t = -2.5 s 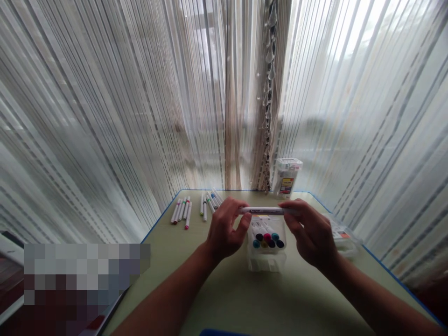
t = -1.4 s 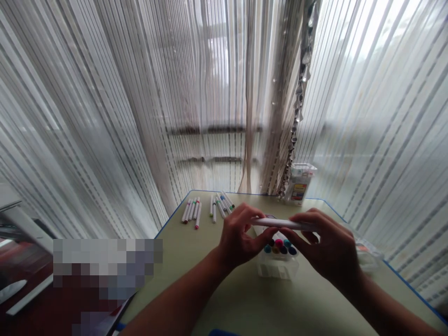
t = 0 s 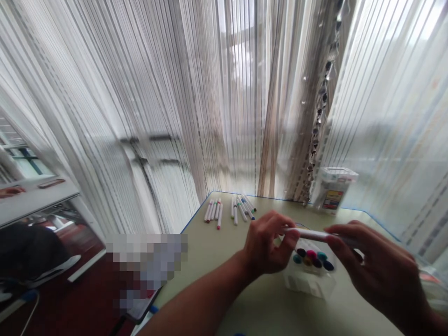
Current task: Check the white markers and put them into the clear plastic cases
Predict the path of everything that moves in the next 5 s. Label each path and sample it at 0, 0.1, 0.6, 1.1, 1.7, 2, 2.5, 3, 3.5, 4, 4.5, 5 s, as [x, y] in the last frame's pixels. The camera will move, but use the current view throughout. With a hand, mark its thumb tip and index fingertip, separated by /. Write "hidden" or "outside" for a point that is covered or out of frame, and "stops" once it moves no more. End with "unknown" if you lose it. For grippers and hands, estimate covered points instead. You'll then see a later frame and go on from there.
left hand: [297, 235]/[296, 234] [293, 231]/[296, 235] [310, 243]/[296, 233] [295, 236]/[297, 231] [311, 245]/[295, 232] [312, 245]/[295, 233] [312, 246]/[295, 233] [312, 246]/[295, 233] [312, 245]/[294, 232] [310, 243]/[295, 233] [299, 236]/[296, 234] [314, 247]/[296, 232]
right hand: [325, 240]/[326, 237] [329, 239]/[327, 236] [316, 241]/[325, 235] stops

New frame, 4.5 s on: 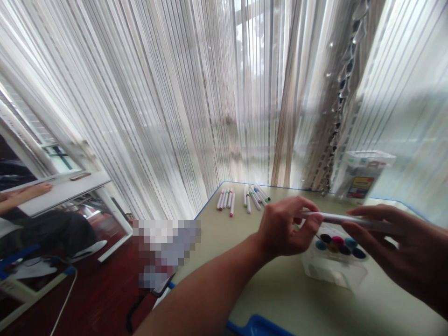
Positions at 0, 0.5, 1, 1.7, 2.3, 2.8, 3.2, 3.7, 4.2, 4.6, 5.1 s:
left hand: [323, 219]/[319, 218] [341, 232]/[318, 217] [328, 220]/[321, 218] [309, 208]/[314, 209] [338, 229]/[318, 218] [326, 223]/[321, 217] [317, 216]/[319, 215] stops
right hand: [346, 228]/[352, 220] [347, 227]/[355, 222] [343, 226]/[353, 221] [341, 225]/[354, 218] [349, 229]/[355, 220] [344, 228]/[351, 219] [355, 227]/[353, 219] [363, 227]/[354, 218] [352, 227]/[351, 219] [347, 228]/[354, 219] [344, 229]/[352, 219]

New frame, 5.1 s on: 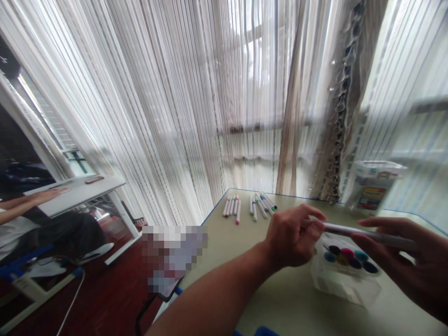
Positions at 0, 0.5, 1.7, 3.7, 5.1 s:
white marker: [358, 233] [360, 234] [338, 206] [347, 215] [347, 214]
left hand: [326, 226]/[327, 224] [325, 226]/[327, 223] [297, 200]/[296, 200] [321, 210]/[317, 210] [321, 212]/[318, 211]
right hand: [353, 240]/[362, 230] [356, 240]/[365, 231] [398, 208]/[384, 206] [374, 217]/[369, 214] [370, 219]/[365, 212]

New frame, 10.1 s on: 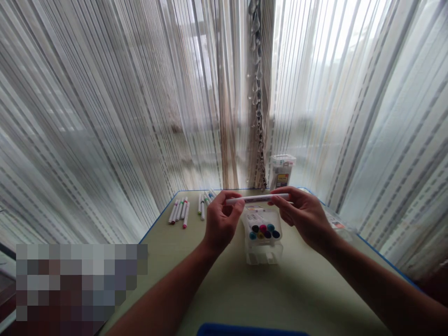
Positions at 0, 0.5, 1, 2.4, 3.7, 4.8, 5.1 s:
left hand: [244, 201]/[241, 201] [239, 199]/[241, 199] [234, 199]/[242, 199] [235, 197]/[239, 196] [241, 201]/[244, 201] [240, 199]/[243, 199] [230, 195]/[240, 197]
right hand: [273, 200]/[270, 196] [273, 197]/[271, 196] [276, 197]/[272, 194] [284, 186]/[271, 191] [274, 201]/[274, 198] [280, 191]/[277, 192] [278, 192]/[274, 192]

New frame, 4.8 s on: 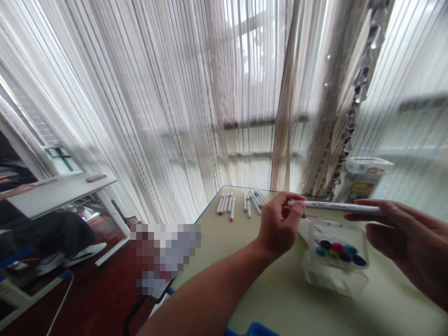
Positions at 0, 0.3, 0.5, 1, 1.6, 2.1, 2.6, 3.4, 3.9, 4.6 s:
white marker: [335, 207] [334, 206] [331, 204] [328, 201] [328, 207] [339, 221] [342, 222] [331, 203] [336, 201] [336, 202]
left hand: [304, 202]/[305, 203] [291, 196]/[303, 200] [290, 196]/[300, 198] [301, 200]/[298, 196] [313, 205]/[304, 206] [346, 234]/[311, 219] [336, 226]/[311, 219] [301, 198]/[300, 201] [301, 196]/[303, 195] [310, 199]/[305, 198]
right hand: [372, 203]/[363, 203] [370, 203]/[358, 202] [378, 199]/[361, 202] [386, 195]/[358, 196] [358, 212]/[356, 208] unknown

